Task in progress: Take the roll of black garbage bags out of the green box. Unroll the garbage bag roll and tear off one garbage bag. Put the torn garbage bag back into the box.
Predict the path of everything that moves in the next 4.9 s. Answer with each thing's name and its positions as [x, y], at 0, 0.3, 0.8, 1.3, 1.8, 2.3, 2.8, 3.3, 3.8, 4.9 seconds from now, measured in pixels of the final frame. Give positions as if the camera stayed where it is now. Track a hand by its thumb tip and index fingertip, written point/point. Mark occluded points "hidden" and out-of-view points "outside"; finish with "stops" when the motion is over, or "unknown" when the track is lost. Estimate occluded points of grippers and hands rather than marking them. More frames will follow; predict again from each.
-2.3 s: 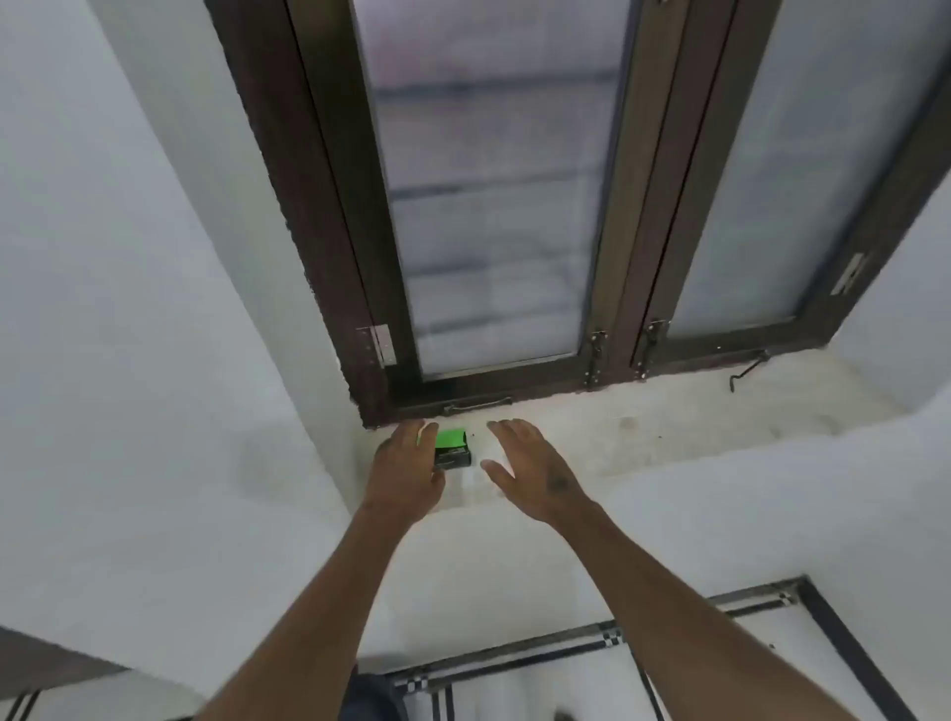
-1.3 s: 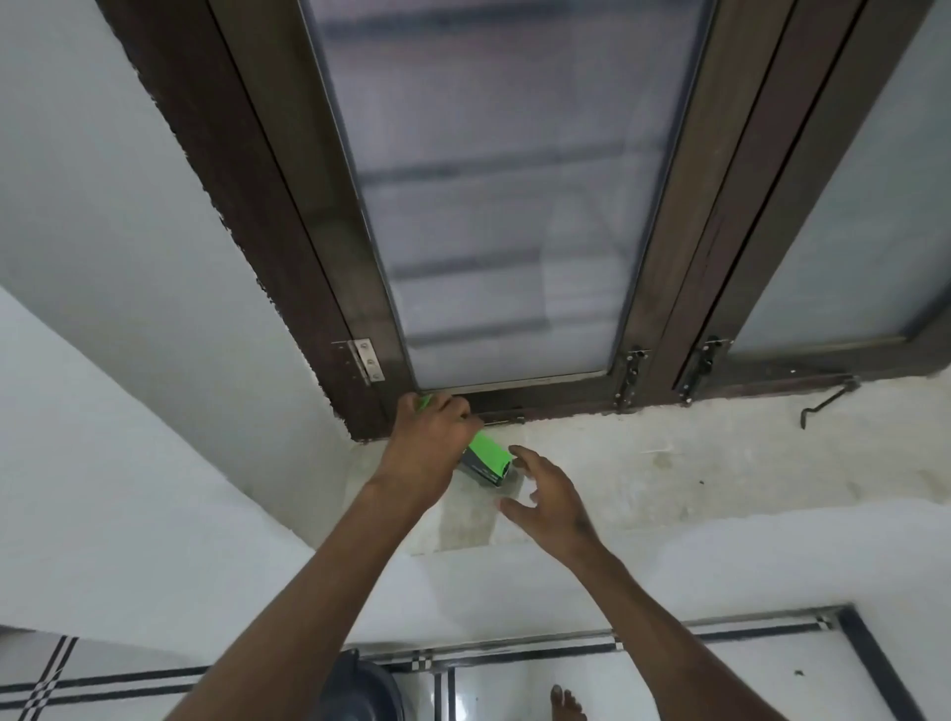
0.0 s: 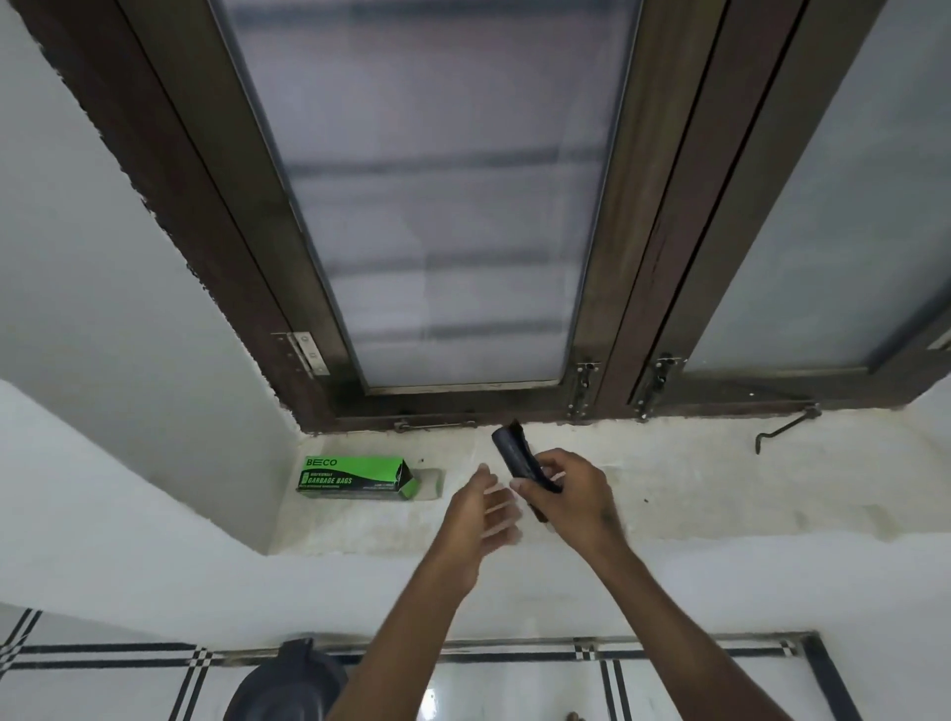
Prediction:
roll of black garbage bags: [525, 468] [539, 489] [544, 474] [587, 485] [567, 474] [567, 480] [582, 485] [585, 487] [545, 464] [542, 449]
single black garbage bag: hidden [571, 466] [659, 471] [735, 462] [689, 486] [713, 476] [753, 503] [752, 496] [777, 510] [749, 512]
left hand: [490, 472]/[511, 484] [534, 451]/[558, 467] [568, 462]/[568, 471] [604, 466]/[614, 469] [588, 456]/[594, 467] [582, 451]/[596, 462] [598, 462]/[612, 467] [600, 470]/[614, 467] [552, 440]/[562, 452] [536, 458]/[528, 440]
right hand: [515, 481]/[527, 471] [582, 460]/[590, 478] [786, 441]/[792, 458] [604, 451]/[601, 425] [660, 466]/[668, 464] [710, 454]/[715, 452] [602, 470]/[597, 441] [619, 469]/[616, 473] [668, 461]/[663, 466] [565, 465]/[563, 439]

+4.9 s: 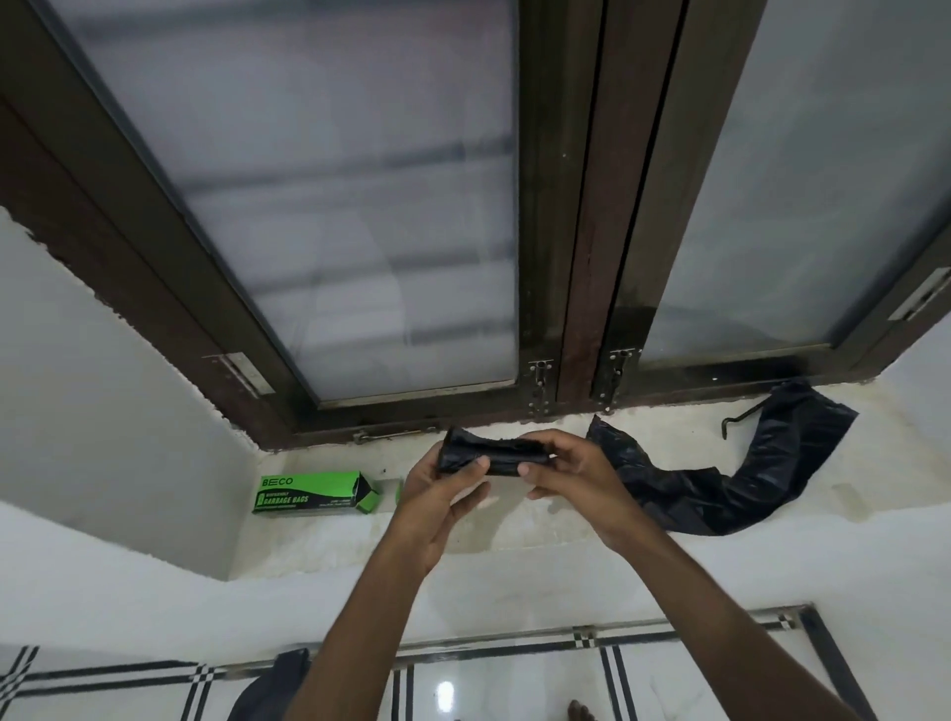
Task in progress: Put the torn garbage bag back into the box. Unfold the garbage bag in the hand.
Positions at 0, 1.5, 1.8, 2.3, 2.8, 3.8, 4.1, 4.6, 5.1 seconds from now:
roll of black garbage bags: [495, 455] [378, 491] [363, 497] hidden hidden hidden hidden hidden hidden
single black garbage bag: [728, 498] [728, 498] [728, 498] [728, 498] [728, 498] [728, 498] [728, 498] [710, 499] [784, 589]
left hand: [488, 465]/[480, 447] [364, 532]/[359, 463] [349, 535]/[358, 466] [354, 510]/[358, 492] [349, 531]/[349, 474] [378, 527]/[360, 462] [493, 495]/[500, 478] [672, 500]/[687, 502] [810, 561]/[811, 572]
right hand: [519, 470]/[517, 443] [404, 489]/[387, 480] [366, 505]/[368, 489] [407, 502]/[387, 474] [365, 503]/[363, 477] [453, 465]/[430, 444] [685, 430]/[676, 414] [823, 412]/[834, 404] [796, 551]/[852, 544]

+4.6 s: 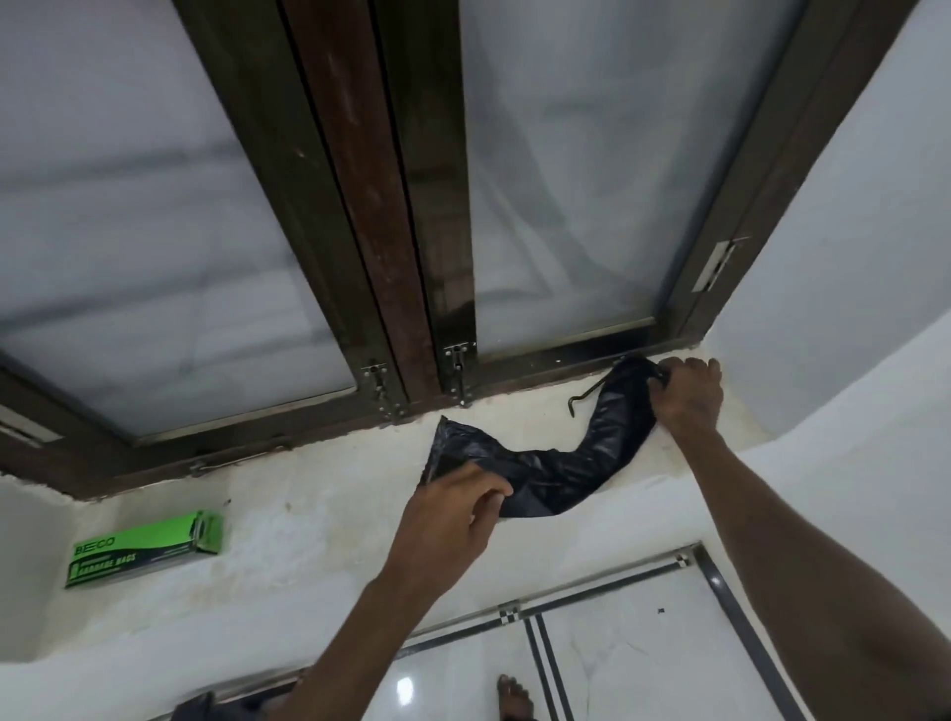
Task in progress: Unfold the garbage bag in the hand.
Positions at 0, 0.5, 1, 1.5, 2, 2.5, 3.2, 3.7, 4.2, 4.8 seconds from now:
single black garbage bag: [562, 476] [545, 590] outside hidden hidden hidden hidden hidden hidden hidden
left hand: [496, 491]/[512, 491] [587, 538]/[592, 547] outside outside unknown
right hand: [656, 380]/[667, 370] [597, 524]/[636, 511] outside outside unknown

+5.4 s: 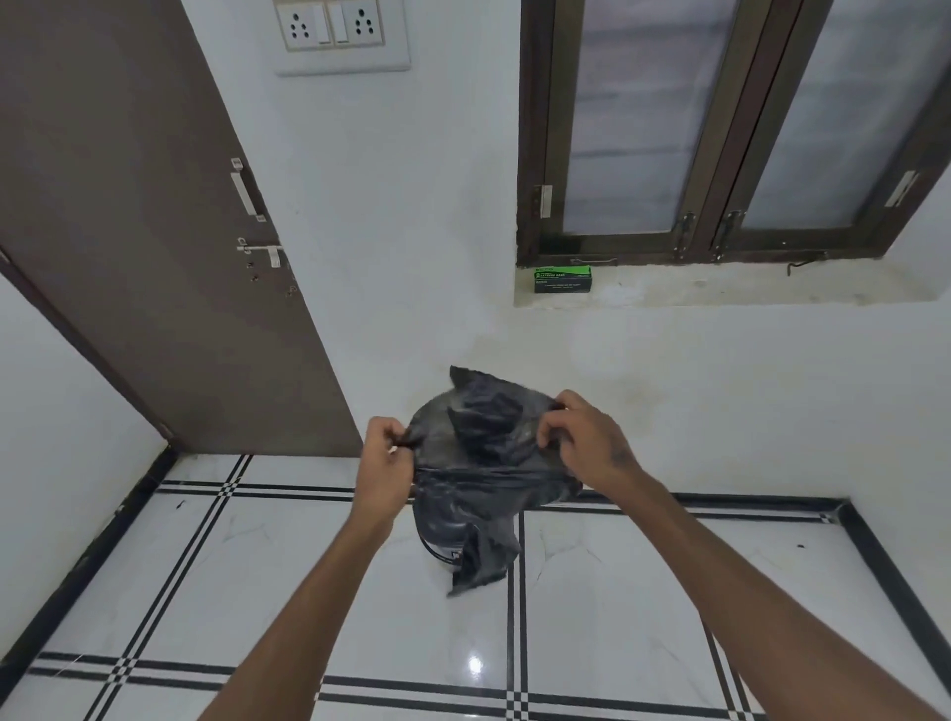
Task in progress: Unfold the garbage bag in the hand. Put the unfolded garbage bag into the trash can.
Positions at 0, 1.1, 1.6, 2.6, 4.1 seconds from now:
single black garbage bag: [483, 468] [477, 486] [464, 400] [400, 473] [418, 467]
left hand: [398, 459]/[410, 437] [384, 483]/[356, 444] [352, 471]/[331, 407] [313, 473]/[303, 459] [353, 455]/[364, 447]
right hand: [565, 436]/[542, 445] [591, 502]/[585, 486] [580, 447]/[576, 415] [498, 470]/[501, 461] [481, 469]/[481, 445]

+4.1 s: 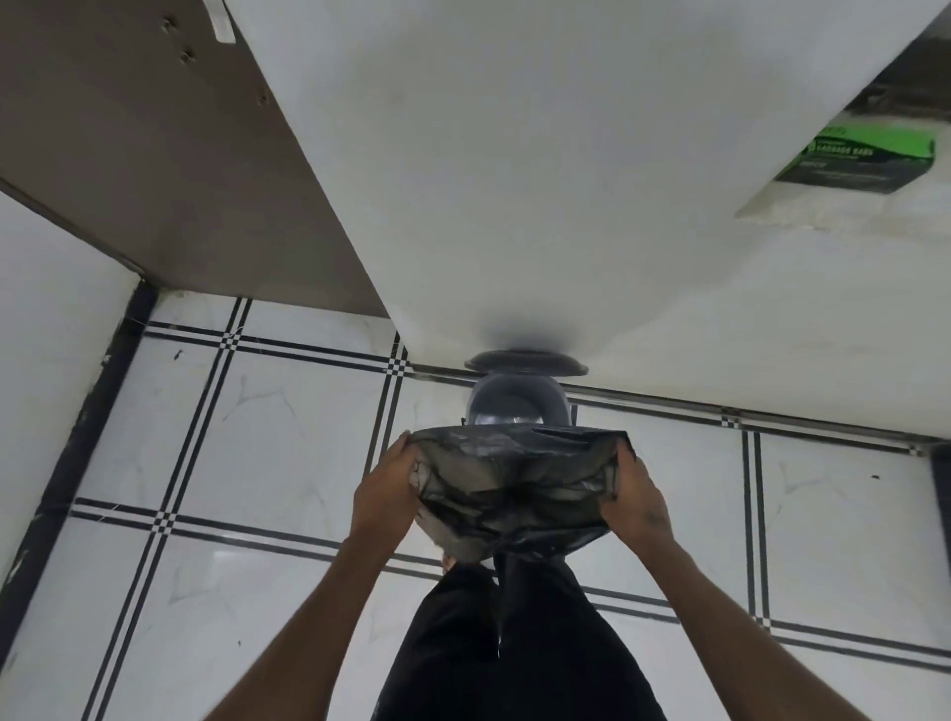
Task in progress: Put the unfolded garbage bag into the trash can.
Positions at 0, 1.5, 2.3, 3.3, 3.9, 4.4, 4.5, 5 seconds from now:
single black garbage bag: [516, 488] [524, 452] [519, 439] [517, 418] stops
left hand: [418, 472]/[431, 447] [468, 440]/[469, 415] [464, 407]/[470, 403] [461, 430]/[465, 419] [464, 462]/[468, 451] [461, 457]/[461, 455] [460, 460]/[463, 457] [469, 409]/[469, 403]
right hand: [608, 492]/[607, 445] [576, 461]/[587, 428] [571, 421]/[572, 430] [580, 445]/[564, 429] [559, 484]/[561, 480] [555, 483]/[555, 479] [565, 476]/[561, 469] [501, 424]/[501, 403]

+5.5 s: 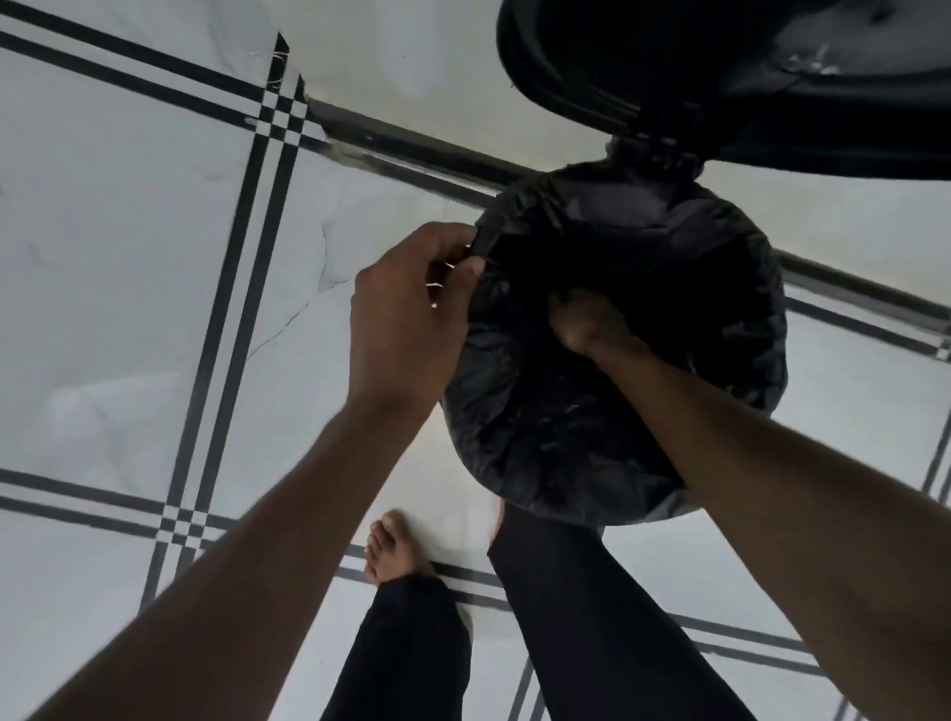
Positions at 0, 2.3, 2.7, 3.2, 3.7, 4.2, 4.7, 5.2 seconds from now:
left hand: [470, 256]/[481, 233] [475, 254]/[479, 229] [471, 258]/[476, 234] [472, 253]/[475, 232] [477, 252]/[479, 232] [471, 255]/[453, 238] [440, 449]/[494, 458] [439, 440]/[493, 446]
right hand: [551, 296]/[561, 299] [548, 388]/[551, 372] [568, 316]/[579, 278] unknown

